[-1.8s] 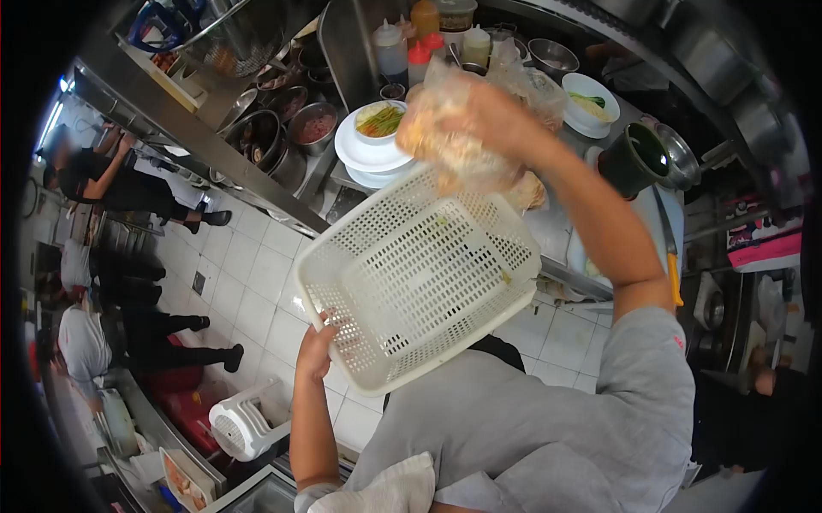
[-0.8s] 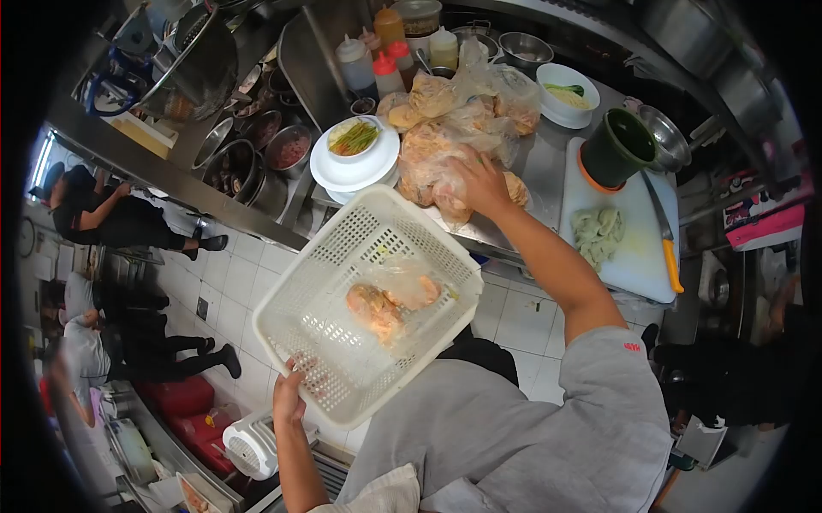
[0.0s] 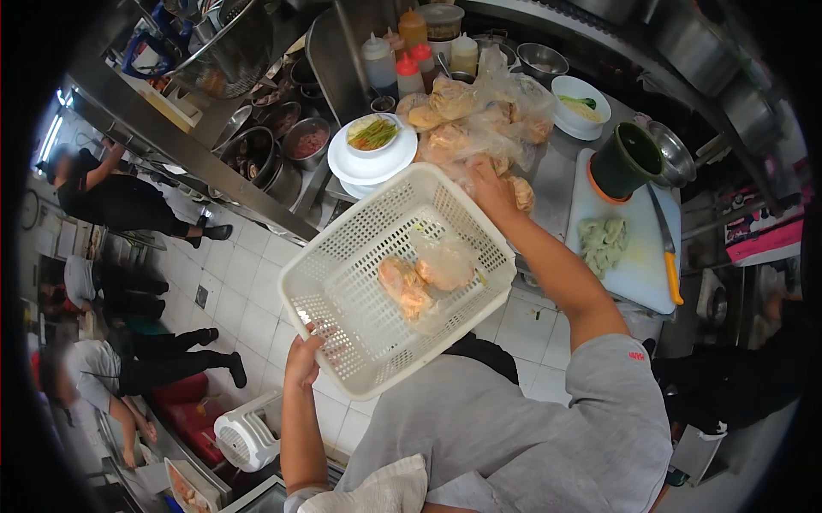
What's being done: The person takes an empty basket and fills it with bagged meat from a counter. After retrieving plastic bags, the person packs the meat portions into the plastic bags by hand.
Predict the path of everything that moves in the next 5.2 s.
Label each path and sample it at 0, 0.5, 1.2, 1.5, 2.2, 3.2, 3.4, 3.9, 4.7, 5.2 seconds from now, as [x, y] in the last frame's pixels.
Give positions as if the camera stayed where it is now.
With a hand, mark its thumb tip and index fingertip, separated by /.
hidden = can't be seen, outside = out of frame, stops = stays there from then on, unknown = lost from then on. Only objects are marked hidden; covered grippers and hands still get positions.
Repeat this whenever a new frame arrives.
white perforated plastic basket: [396, 280] [395, 280] [392, 287] [392, 286] [397, 271] [391, 269] [390, 270] [392, 269] [394, 266] [379, 273]
bunch of clear bags of meat: [501, 190] [494, 191] [415, 205] [410, 215] [419, 227] [417, 223] [414, 224] [424, 223] [420, 224] [406, 231]
bunch of clear bags of meat: hidden hidden hidden [458, 106] [458, 106] [457, 84] [414, 91] [362, 292] [359, 295] [354, 292]
bunch of clear bags of meat: hidden hidden hidden hidden hidden hidden hidden [506, 101] [496, 107] [417, 119]
left hand: [321, 338]/[326, 319] [320, 337]/[326, 319] [319, 326]/[324, 309] [319, 327]/[325, 311] [318, 322]/[322, 306] [321, 326]/[307, 304] [321, 327]/[306, 304] [327, 329]/[310, 303] [322, 324]/[308, 299] [318, 319]/[310, 294]
right hand: [465, 187]/[466, 166] [475, 154]/[483, 154] [381, 145]/[397, 139] [380, 173]/[392, 171] [455, 119]/[471, 88] [476, 58]/[464, 48] [420, 44]/[413, 38] [375, 280]/[358, 253] [488, 103]/[490, 97] [436, 64]/[437, 60]

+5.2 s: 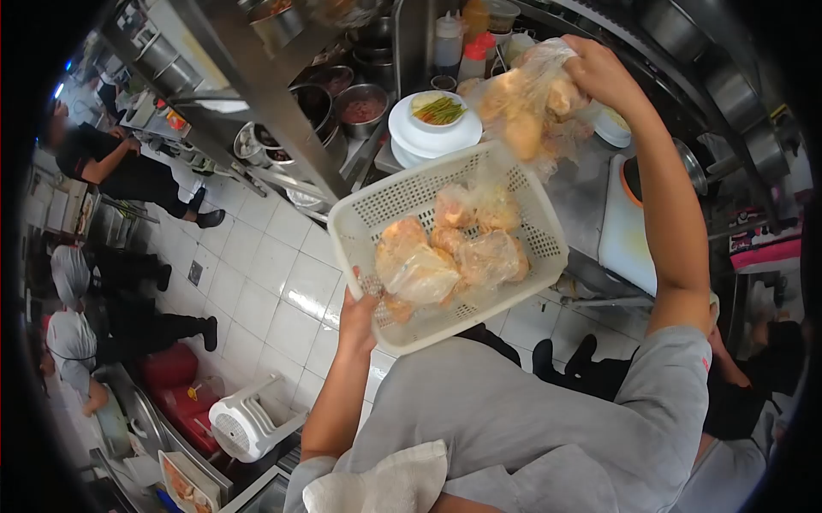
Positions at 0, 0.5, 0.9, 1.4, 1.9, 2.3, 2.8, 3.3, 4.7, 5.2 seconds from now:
bunch of clear bags of meat: [529, 103] [413, 246] [428, 224] [427, 219] [427, 220] [426, 221] [414, 225] [418, 224] hidden hidden
bunch of clear bags of meat: hidden hidden [547, 129] [547, 129] [554, 130] [607, 102] [477, 241] [462, 251] hidden [465, 262]
bunch of clear bags of meat: hidden hidden hidden hidden [524, 144] [524, 144] [524, 144] [509, 148] [489, 162] [415, 233]
left hand: [379, 293]/[363, 266] [378, 293]/[362, 262] [376, 288]/[359, 260] [371, 284]/[356, 257] [370, 282]/[356, 256] [372, 285]/[361, 254] [370, 283]/[362, 252] [370, 280]/[358, 252] [383, 273]/[373, 240] [382, 267]/[375, 236]
right hand: [563, 61]/[556, 56] [443, 236]/[433, 211] [559, 117]/[575, 87] [550, 134]/[565, 104] [558, 123]/[562, 125] [625, 77]/[615, 76] [453, 229]/[456, 220] [532, 151]/[535, 130] [509, 131]/[498, 133] [551, 95]/[562, 83]

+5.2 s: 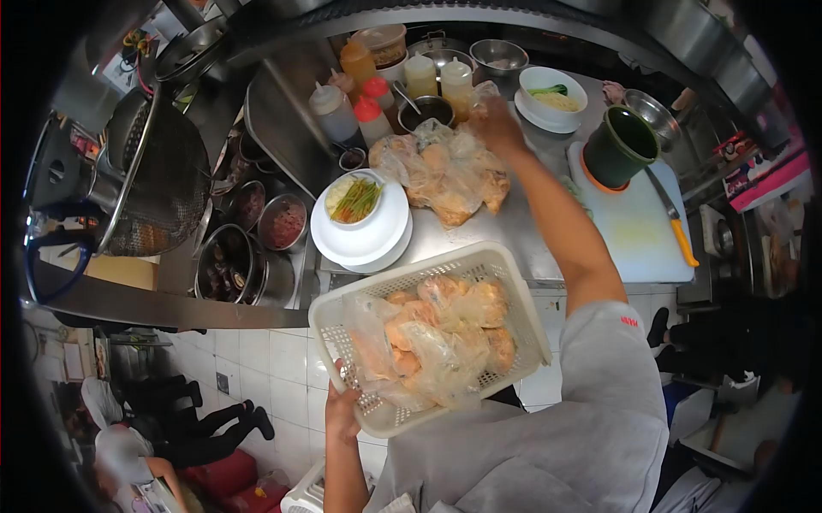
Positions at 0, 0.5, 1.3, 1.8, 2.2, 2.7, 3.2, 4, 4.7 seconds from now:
white perforated plastic basket: [430, 339] [429, 339] [441, 326] [446, 328] [448, 334] [445, 334] [453, 330] stops
bunch of clear bags of meat: [439, 349] [443, 349] [456, 338] [463, 336] hidden hidden hidden hidden hidden
bunch of clear bags of meat: [381, 336] [382, 343] [392, 329] [400, 326] [403, 327] [402, 329] [407, 327] stops
large bunch of clear bags of meat: [456, 173] [456, 173] [454, 171] [506, 138] [475, 327] [481, 320] [487, 312] [486, 310] [489, 318]
bunch of clear bags of meat: hidden hidden hidden [461, 213] [461, 213] [463, 210] [456, 181] [424, 175] [463, 175]
left hand: [359, 389]/[344, 358] [361, 386]/[346, 356] [373, 383]/[357, 352] [376, 379]/[361, 351] [378, 380]/[362, 348] [377, 379]/[363, 347] [381, 371]/[366, 339] stops
right hand: [468, 121]/[476, 99] [473, 107]/[470, 106] [471, 149]/[467, 136] [534, 70]/[531, 56] [496, 273]/[490, 255] [472, 201]/[472, 193] [457, 166]/[448, 148] [419, 164]/[425, 155] [472, 128]/[462, 139]

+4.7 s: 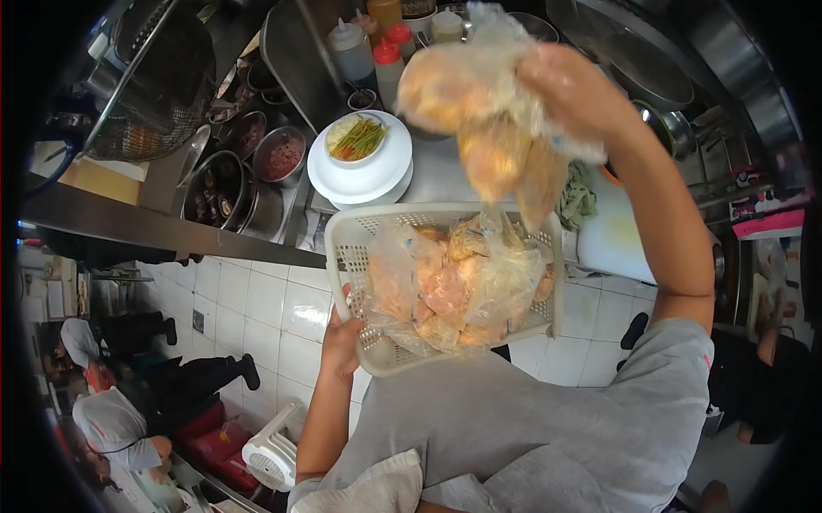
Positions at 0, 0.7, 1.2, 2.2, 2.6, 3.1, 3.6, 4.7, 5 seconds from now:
white perforated plastic basket: [444, 286] [443, 277] [432, 288] [268, 454] [256, 478] [262, 477] [266, 463] [356, 494] outside
bunch of clear bags of meat: [491, 118] [455, 285] [452, 299] [262, 458] [248, 479] [251, 478] [258, 465] [350, 500] outside
left hand: [364, 318]/[353, 284] [359, 319]/[350, 287] [346, 335]/[333, 303] [259, 490]/[248, 478] [283, 511]/[278, 508] [286, 496]/[292, 499] [295, 482]/[306, 485] [392, 491]/[395, 485] [461, 508]/[463, 503]
right hand: [508, 75]/[494, 85] [553, 270]/[552, 256] [489, 252]/[497, 224] [267, 402]/[256, 389] [223, 440]/[217, 438] [228, 459]/[225, 462] [231, 450]/[230, 455] [317, 506]/[319, 506] outside

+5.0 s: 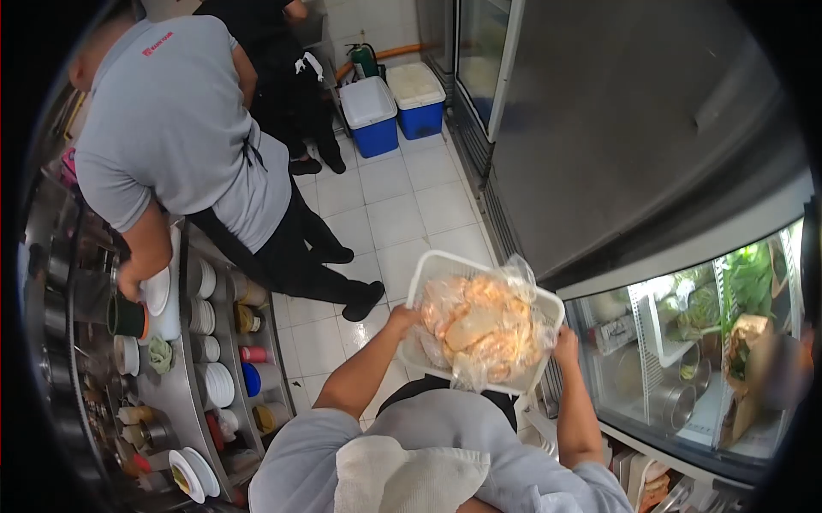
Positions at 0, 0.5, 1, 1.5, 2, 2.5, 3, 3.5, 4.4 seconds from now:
white perforated plastic basket: [482, 323] [416, 196] [386, 125] [392, 90] [404, 79] stops
bunch of clear bags of meat: [488, 326] [420, 206] [391, 137] [397, 101] [406, 89] [411, 88] [412, 88] [412, 88] hidden
left hand: [424, 310]/[423, 307] [366, 233]/[367, 227] [347, 159]/[347, 157] [362, 112]/[363, 113] [379, 96]/[379, 97] [383, 96]/[381, 101] [381, 86]/[379, 88] outside [364, 11]/[369, 10]
right hand: [549, 332]/[552, 329] [468, 168]/[474, 169] [427, 105]/[433, 106] [427, 79]/[434, 82] [433, 74]/[437, 78] [437, 84]/[443, 82] [432, 93]/[432, 97] [433, 103]/[436, 109] [410, 97]/[411, 102]

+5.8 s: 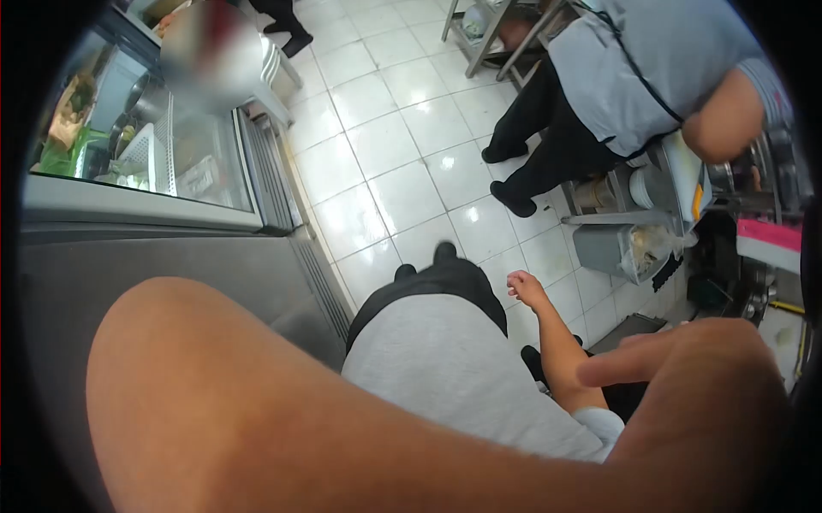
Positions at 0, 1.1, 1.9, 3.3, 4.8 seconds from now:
left hand: [666, 497]/[679, 469] [300, 209]/[301, 214] outside outside outside
right hand: [511, 276]/[508, 277] [444, 51]/[445, 55] outside outside unknown

